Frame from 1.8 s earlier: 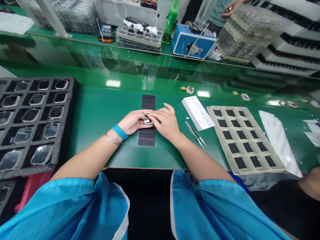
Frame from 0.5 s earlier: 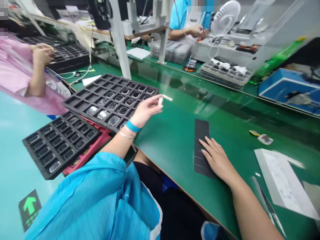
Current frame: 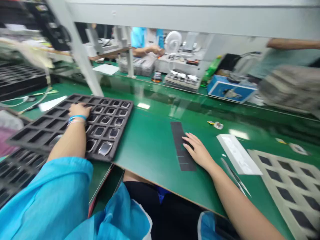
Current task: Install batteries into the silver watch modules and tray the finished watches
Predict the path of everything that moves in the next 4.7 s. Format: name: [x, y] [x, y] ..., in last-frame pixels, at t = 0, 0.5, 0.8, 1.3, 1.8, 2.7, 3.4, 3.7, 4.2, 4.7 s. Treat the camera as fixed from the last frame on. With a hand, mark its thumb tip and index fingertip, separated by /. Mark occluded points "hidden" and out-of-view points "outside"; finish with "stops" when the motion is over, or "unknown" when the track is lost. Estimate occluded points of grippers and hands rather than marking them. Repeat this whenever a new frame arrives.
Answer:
silver watch module with battery: [119, 112] [102, 109] [94, 108] stops
silver watch module with battery: [218, 125] [215, 125] [211, 120] [189, 140] [186, 138] [186, 138] [186, 137] [186, 135] stops
left hand: [102, 103]/[98, 103] [110, 99]/[111, 95] [150, 114]/[151, 106] [196, 147]/[194, 139] [192, 148]/[189, 133] [194, 149]/[186, 134] [194, 144]/[186, 133] [192, 140]/[185, 131] [189, 137]/[183, 129] [192, 141]/[185, 129]
right hand: [186, 144]/[182, 139] [212, 123]/[214, 120] [211, 125]/[208, 118] [192, 147]/[190, 137] [190, 143]/[189, 143] [191, 143]/[187, 143] [233, 139]/[228, 139] [208, 141]/[199, 137] [176, 152]/[176, 142] [191, 144]/[195, 138]

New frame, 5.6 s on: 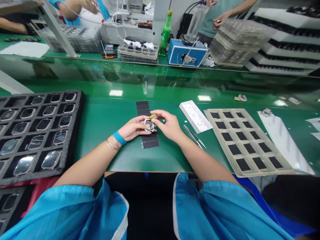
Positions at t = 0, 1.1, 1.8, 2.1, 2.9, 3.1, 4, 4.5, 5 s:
silver watch module with battery: [149, 125] [137, 118] [137, 119] [138, 119] [144, 124] [143, 124] [148, 124] [144, 123] [145, 121]
left hand: [151, 127]/[152, 120] [139, 117]/[142, 115] [139, 117]/[142, 116] [141, 117]/[141, 115] [150, 122]/[149, 120] [150, 122]/[148, 120] [153, 128]/[152, 121] [143, 120]/[149, 118] [152, 122]/[150, 115]
right hand: [153, 120]/[149, 113] [144, 125]/[144, 126] [142, 123]/[143, 124] [143, 124]/[143, 126] [145, 125]/[151, 121] [145, 125]/[151, 122] [148, 117]/[147, 117] [147, 122]/[142, 123] [143, 126]/[144, 111]

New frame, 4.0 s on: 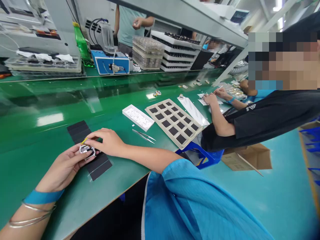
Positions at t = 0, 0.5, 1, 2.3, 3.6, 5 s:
silver watch module with battery: [87, 150] [82, 151] [83, 148] [85, 147] [85, 147] [66, 142]
left hand: [94, 152]/[93, 144] [80, 147]/[86, 142] [87, 148]/[88, 138] [89, 149]/[92, 143] [90, 147]/[91, 143] [73, 143]/[62, 130]
right hand: [84, 142]/[84, 142] [85, 148]/[81, 152] [83, 155]/[79, 136] [80, 157]/[73, 144] [81, 156]/[74, 140] [88, 144]/[87, 127]

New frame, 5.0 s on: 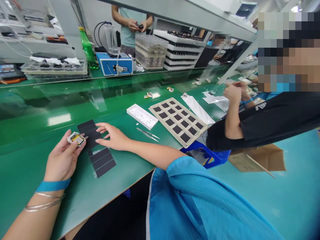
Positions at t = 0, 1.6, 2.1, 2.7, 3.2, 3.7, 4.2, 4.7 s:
silver watch module with battery: [149, 95] hidden [141, 95] [103, 110] [86, 140] stops
right hand: [96, 141]/[94, 125] [128, 100]/[124, 95] [141, 95]/[146, 93] [98, 118]/[101, 108] [90, 146]/[92, 144] [92, 147]/[92, 146] stops

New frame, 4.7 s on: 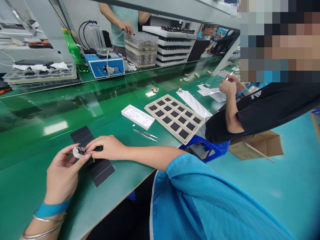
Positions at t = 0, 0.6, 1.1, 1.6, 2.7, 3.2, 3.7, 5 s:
silver watch module with battery: [79, 152] [81, 152] [86, 151] [77, 152] [81, 153] [79, 155] [74, 154] [91, 157]
left hand: [91, 157]/[79, 145] [93, 156]/[80, 145] [93, 154]/[85, 142] [78, 155]/[76, 141] [77, 156]/[80, 141] [74, 157]/[78, 144] [75, 155]/[71, 146] [90, 157]/[92, 148]
right hand: [88, 154]/[88, 156] [89, 155]/[88, 155] [91, 155]/[93, 156] [89, 152]/[89, 150] [102, 133]/[102, 135] [112, 123]/[112, 122] [92, 153]/[91, 151] [87, 150]/[83, 144]

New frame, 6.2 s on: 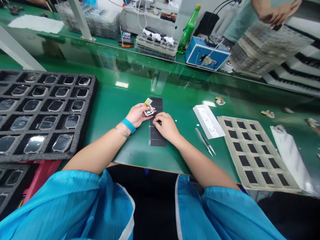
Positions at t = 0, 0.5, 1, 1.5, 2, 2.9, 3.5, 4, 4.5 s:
silver watch module with battery: [149, 111] [150, 112] [157, 119] [157, 120] [157, 120] [161, 118] [156, 117] [159, 116] [160, 112]
left hand: [151, 108]/[148, 106] [151, 109]/[150, 107] [161, 117]/[159, 114] [161, 117]/[158, 115] [161, 118]/[158, 115] [167, 119]/[166, 115] [159, 112]/[162, 111] [169, 119]/[166, 112] [163, 115]/[165, 107]
right hand: [154, 122]/[152, 123] [153, 123]/[152, 124] [159, 119]/[165, 119] [158, 120]/[165, 118] [158, 121]/[164, 119] [162, 112]/[162, 112] [157, 117]/[152, 118] [154, 120]/[154, 109] [164, 116]/[165, 105]

